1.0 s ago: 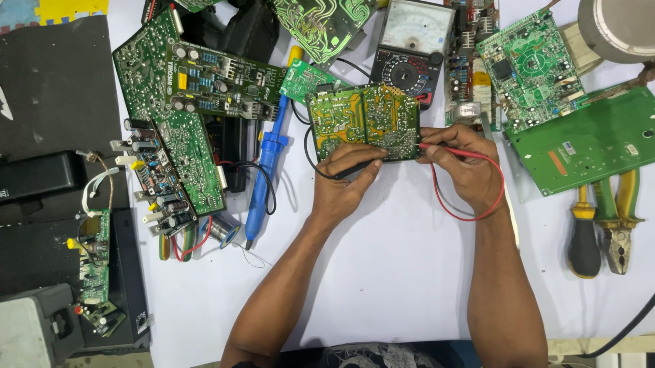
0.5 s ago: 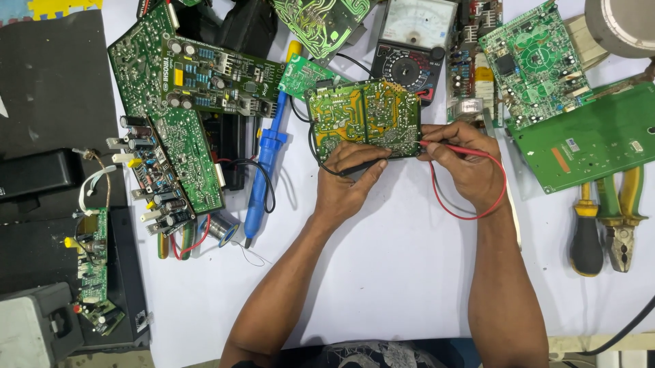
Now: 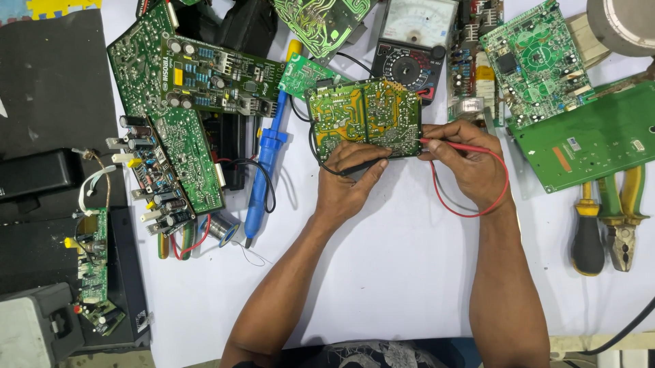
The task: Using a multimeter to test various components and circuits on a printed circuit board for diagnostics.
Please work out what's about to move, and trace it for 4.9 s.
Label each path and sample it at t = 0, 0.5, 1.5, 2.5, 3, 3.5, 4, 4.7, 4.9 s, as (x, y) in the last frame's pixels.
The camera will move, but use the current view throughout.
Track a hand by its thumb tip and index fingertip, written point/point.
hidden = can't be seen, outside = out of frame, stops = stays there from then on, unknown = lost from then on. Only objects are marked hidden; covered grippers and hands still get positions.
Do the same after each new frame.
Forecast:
black multimeter probe: (359, 167) (363, 168) (369, 168) stops
left hand: (386, 161)/(390, 152) (388, 161)/(390, 151) (395, 157)/(396, 145) stops

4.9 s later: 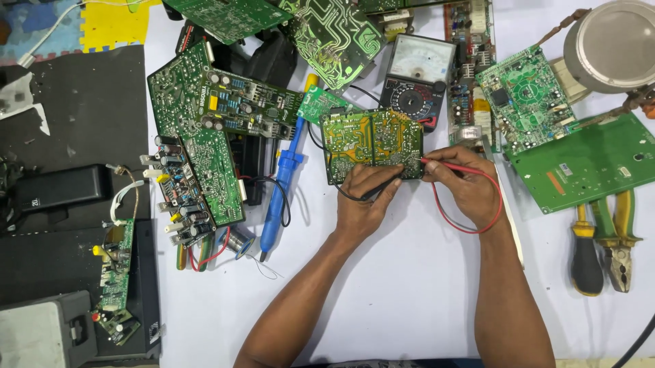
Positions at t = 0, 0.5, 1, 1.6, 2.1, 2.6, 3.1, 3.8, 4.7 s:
right hand: (430, 164)/(427, 156) (426, 170)/(425, 164) (430, 167)/(428, 162) (438, 162)/(436, 157) (438, 165)/(438, 158) (436, 167)/(435, 162) (436, 169)/(436, 165) (433, 171)/(434, 168) (427, 175)/(424, 170)

